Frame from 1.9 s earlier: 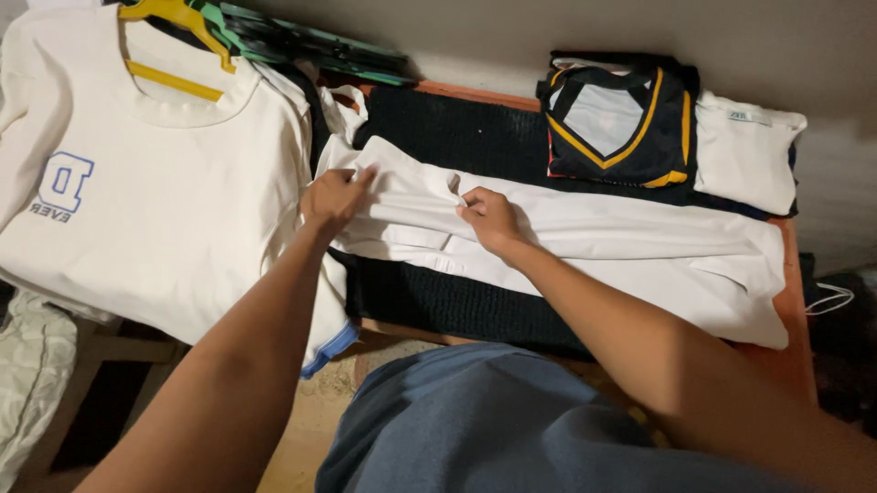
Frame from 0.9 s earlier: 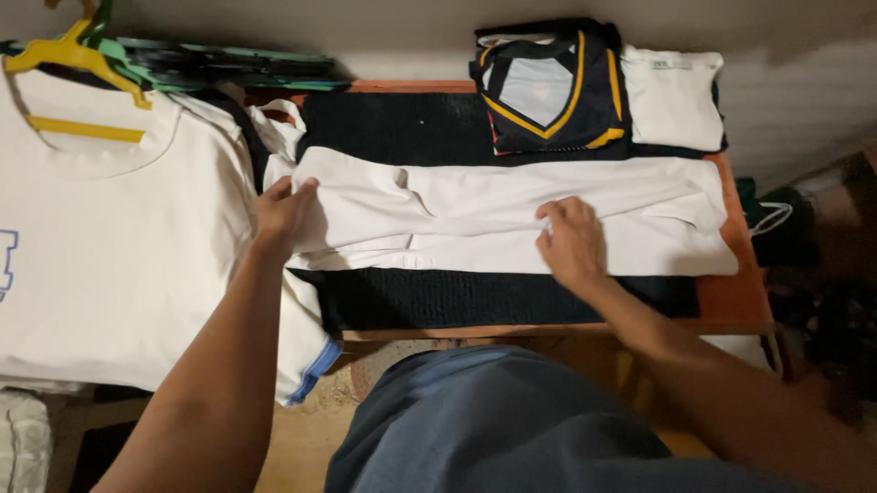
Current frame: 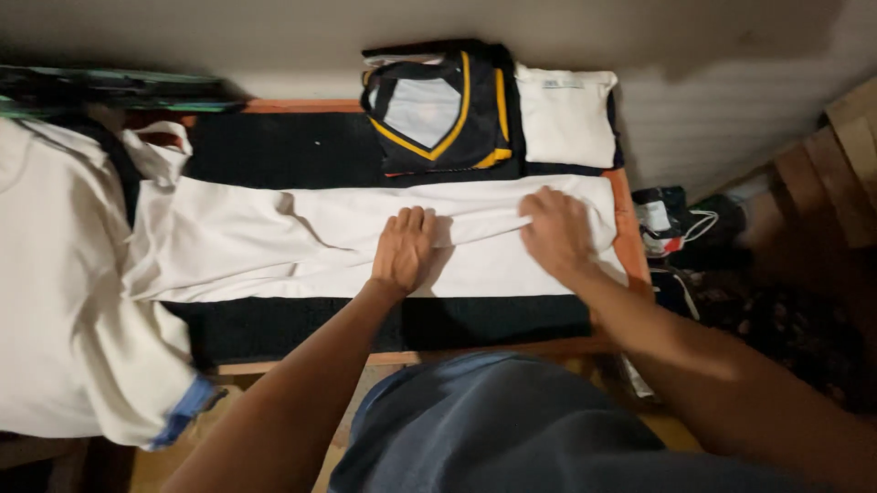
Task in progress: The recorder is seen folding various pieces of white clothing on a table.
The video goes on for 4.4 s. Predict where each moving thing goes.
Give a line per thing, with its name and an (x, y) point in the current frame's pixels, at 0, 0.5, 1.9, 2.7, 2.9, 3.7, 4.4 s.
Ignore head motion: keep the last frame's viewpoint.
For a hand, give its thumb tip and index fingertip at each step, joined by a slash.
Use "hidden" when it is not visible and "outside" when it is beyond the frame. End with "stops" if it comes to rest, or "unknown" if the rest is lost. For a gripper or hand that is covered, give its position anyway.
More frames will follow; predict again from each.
white tank top: (377, 240) (393, 234) (383, 242) (389, 241) (390, 237) (347, 237) (337, 238)
left hand: (436, 243)/(431, 219) (467, 213)/(464, 204) (484, 259)/(491, 233) (421, 235)/(401, 199) (397, 223)/(360, 195) (465, 202)/(450, 222) (450, 217)/(441, 240)
right hand: (528, 225)/(527, 215) (501, 244)/(503, 238) (579, 230)/(595, 237) (597, 231)/(601, 225) (598, 225)/(603, 222) (487, 240)/(479, 223) (463, 266)/(482, 203)

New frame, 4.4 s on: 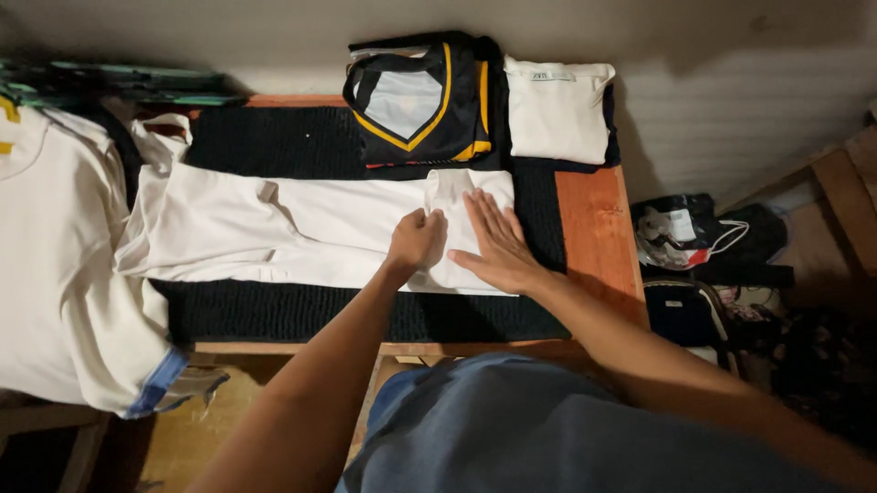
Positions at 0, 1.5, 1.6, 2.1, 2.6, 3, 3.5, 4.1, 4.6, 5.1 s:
white tank top: (329, 229) (315, 237) (313, 238) (387, 239) (366, 233) (354, 226) (348, 230) (353, 241) (350, 240) (361, 234)
left hand: (441, 208)/(433, 232) (432, 208)/(435, 200) (433, 209)/(432, 197) (471, 251)/(456, 213) (437, 210)/(440, 208) (418, 200)/(434, 210) (426, 205)/(447, 220) (447, 241)/(400, 211) (452, 244)/(435, 193) (429, 232)/(398, 180)
right hand: (452, 256)/(471, 194) (473, 234)/(490, 184) (468, 240)/(475, 199) (546, 251)/(556, 199) (501, 228)/(495, 185) (454, 244)/(445, 207) (436, 254)/(444, 207) (454, 247)/(463, 197) (457, 249)/(467, 201) (467, 243)/(500, 205)

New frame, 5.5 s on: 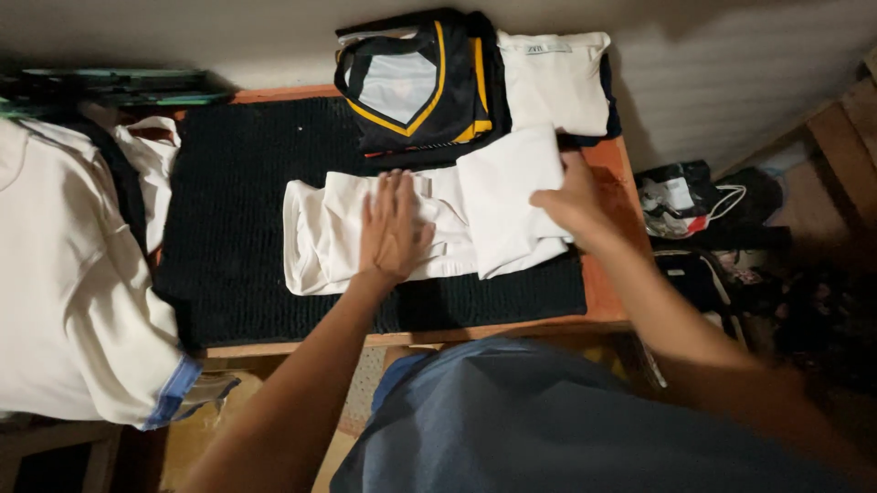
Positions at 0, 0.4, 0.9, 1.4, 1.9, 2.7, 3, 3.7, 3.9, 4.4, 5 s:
white tank top: (428, 219) (397, 224) (396, 227) (405, 223) (439, 214) (364, 239) (359, 235) (340, 127) (279, 110) (314, 190) (329, 207)
left hand: (433, 223)/(406, 175) (408, 188)/(421, 197) (415, 202)/(401, 204) (409, 210)/(416, 201) (434, 232)/(437, 206) (332, 215)/(333, 226) (337, 200)/(356, 209) (217, 130)/(308, 141) (99, 49)/(219, 61) (323, 159)/(361, 170) (394, 183)/(393, 203)
right hand: (526, 197)/(549, 158) (447, 240)/(440, 196) (451, 258)/(443, 198) (460, 229)/(464, 177) (478, 203)/(500, 165) (375, 247)/(407, 201) (374, 229)/(398, 202) (376, 127)/(360, 126) (339, 94)/(298, 91) (351, 175)/(367, 170) (394, 229)/(417, 192)

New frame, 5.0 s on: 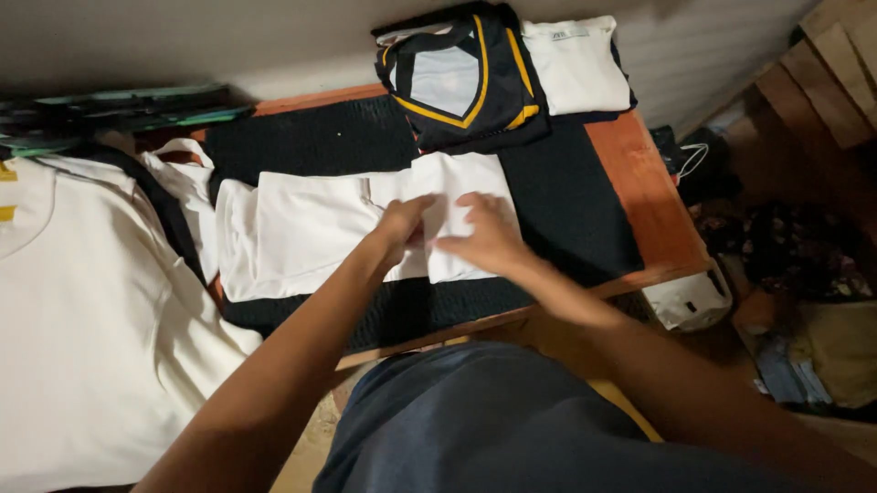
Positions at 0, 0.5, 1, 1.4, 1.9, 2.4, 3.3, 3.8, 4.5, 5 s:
white tank top: (370, 226) (430, 213) (411, 231) (402, 225) (399, 224) (406, 223) (420, 214) (424, 217) (425, 209) (405, 225)
left hand: (432, 193)/(433, 214) (451, 171)/(468, 183) (550, 197)/(538, 212) (525, 191)/(487, 130) (488, 222)/(487, 173) (471, 224)/(470, 179) (460, 209)/(443, 200) (452, 223)/(434, 209) (374, 183)/(406, 189) (347, 197)/(355, 217)
right hand: (445, 241)/(462, 201) (613, 174)/(610, 165) (559, 241)/(584, 185) (574, 212)/(582, 171) (549, 222)/(567, 179) (562, 205)/(565, 194) (495, 222)/(492, 197) (509, 216)/(532, 182) (460, 205)/(464, 159) (430, 220)/(446, 198)

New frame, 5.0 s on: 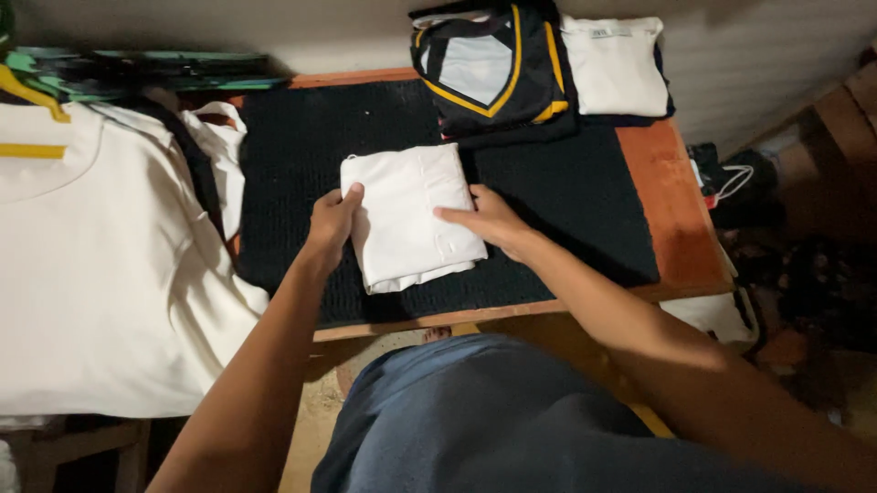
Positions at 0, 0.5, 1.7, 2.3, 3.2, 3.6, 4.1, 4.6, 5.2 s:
white tank top: (412, 216) (373, 135) (402, 219) (406, 219) (426, 228) (469, 228) (506, 74) (500, 73) (507, 85)
left hand: (359, 183)/(364, 203) (348, 152)/(368, 155) (336, 182)/(330, 172) (344, 187)/(314, 167) (409, 231)/(411, 214) (446, 251)/(433, 213) (469, 92)/(441, 67) (466, 120)/(459, 98) (497, 114)/(487, 83)
right hand: (437, 213)/(456, 193) (408, 189)/(381, 133) (440, 180)/(451, 173) (438, 167)/(440, 175) (459, 196)/(453, 198) (506, 190)/(493, 194) (574, 39)/(593, 21) (543, 96)/(570, 33) (533, 120)/(541, 79)

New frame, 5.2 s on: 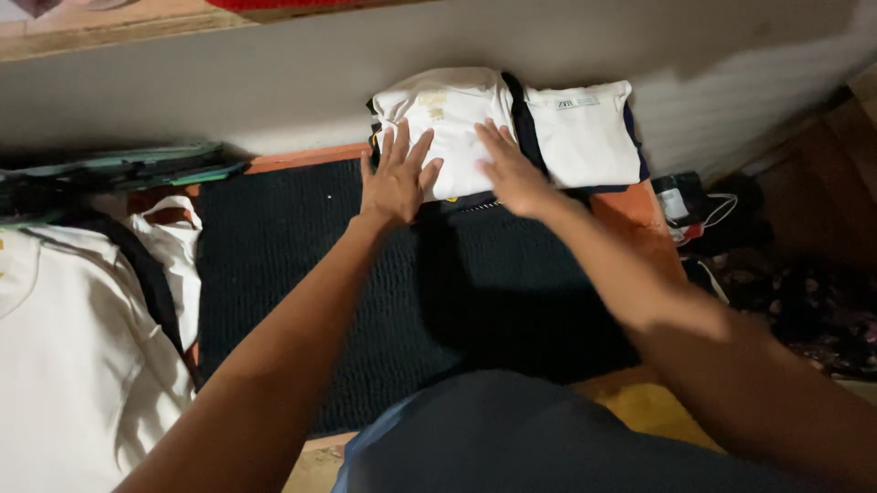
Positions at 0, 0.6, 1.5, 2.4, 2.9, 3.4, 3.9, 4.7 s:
left hand: (438, 163)/(427, 129) (437, 161)/(426, 127) (442, 182)/(436, 160) (372, 262)/(357, 247) (374, 316)/(331, 271) (389, 302)/(327, 271) (393, 303)/(334, 270) (400, 297)/(344, 266)
right hand: (478, 164)/(483, 121) (463, 189)/(464, 176) (483, 191)/(487, 192) (530, 258)/(553, 232) (514, 195)/(528, 156) (552, 169)/(546, 155) (545, 156)/(523, 144) (619, 224)/(621, 218)

